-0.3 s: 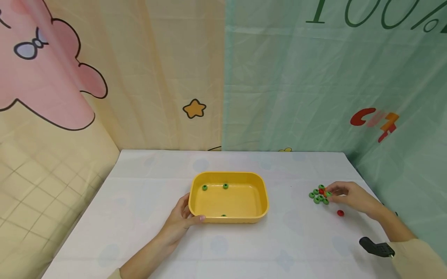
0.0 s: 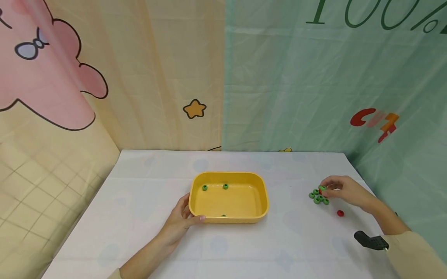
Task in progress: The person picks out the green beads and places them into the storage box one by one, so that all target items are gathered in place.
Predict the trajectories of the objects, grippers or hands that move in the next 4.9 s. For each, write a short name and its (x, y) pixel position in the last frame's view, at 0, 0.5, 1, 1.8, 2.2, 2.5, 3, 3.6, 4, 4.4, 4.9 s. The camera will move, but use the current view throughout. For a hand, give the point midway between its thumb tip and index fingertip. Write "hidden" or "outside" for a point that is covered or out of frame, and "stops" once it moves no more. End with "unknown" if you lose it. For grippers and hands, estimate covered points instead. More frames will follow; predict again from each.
green bead: (322, 188) (308, 179) (291, 173) (263, 168) (245, 168) (234, 166) (214, 186) stops
right hand: (321, 191) (305, 183) (288, 177) (261, 171) (243, 171) (231, 171) (223, 170) (239, 170) (250, 171) (259, 171) (275, 172)

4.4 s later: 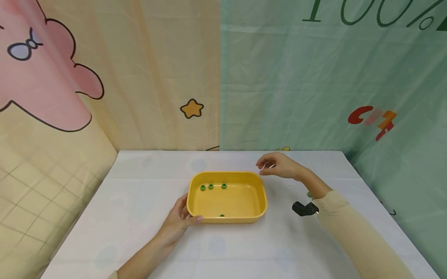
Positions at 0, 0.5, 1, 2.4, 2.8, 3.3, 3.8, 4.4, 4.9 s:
green bead: (324, 200) (324, 200) (324, 200) (324, 200) (324, 200) (326, 199) (322, 193) (310, 186) (296, 182)
right hand: (257, 171) (273, 171) (295, 175) (327, 204) (325, 204) (327, 202) (321, 196) (309, 189) (297, 185)

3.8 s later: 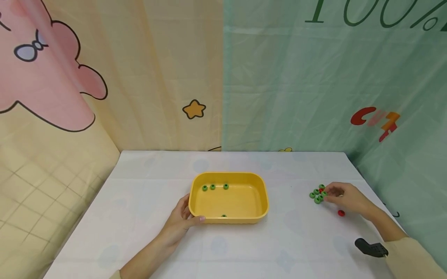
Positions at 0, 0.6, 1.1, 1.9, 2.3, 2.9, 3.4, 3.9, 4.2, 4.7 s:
green bead: (324, 194) (312, 187) (299, 183) (281, 177) (271, 173) (251, 171) (237, 171) (224, 172) (218, 186) (218, 186)
right hand: (323, 198) (311, 190) (299, 186) (280, 180) (270, 177) (250, 174) (236, 174) (224, 175) (220, 175) (231, 173)

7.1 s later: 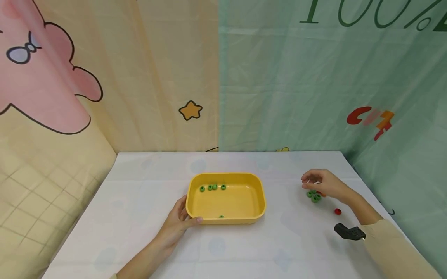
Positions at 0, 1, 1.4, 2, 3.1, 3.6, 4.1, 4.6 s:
green bead: (318, 197) (318, 197) (318, 197) (318, 197) (312, 191) (300, 183) (289, 177) (276, 174)
right hand: (302, 184) (321, 200) (320, 201) (318, 201) (311, 194) (299, 187) (287, 181) (275, 178)

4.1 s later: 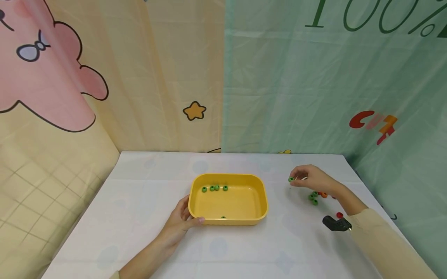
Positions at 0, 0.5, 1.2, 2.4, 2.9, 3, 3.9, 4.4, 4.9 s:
green bead: (291, 179) (278, 176) (259, 171) (216, 175) (199, 213) (199, 213) hidden hidden hidden
right hand: (290, 182) (277, 179) (259, 175) (215, 177) (211, 177) (214, 176) (247, 174) (256, 173) (266, 174)

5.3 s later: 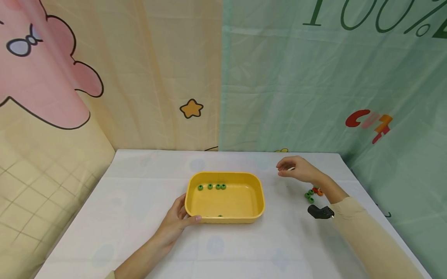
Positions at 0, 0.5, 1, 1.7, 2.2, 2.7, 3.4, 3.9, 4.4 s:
green bead: (316, 186) (316, 186) (316, 186) (316, 185) (317, 184) (316, 177) (303, 175) (292, 174) (279, 171)
right hand: (277, 172) (297, 171) (314, 178) (315, 187) (317, 186) (315, 179) (302, 176) (291, 176) (277, 174)

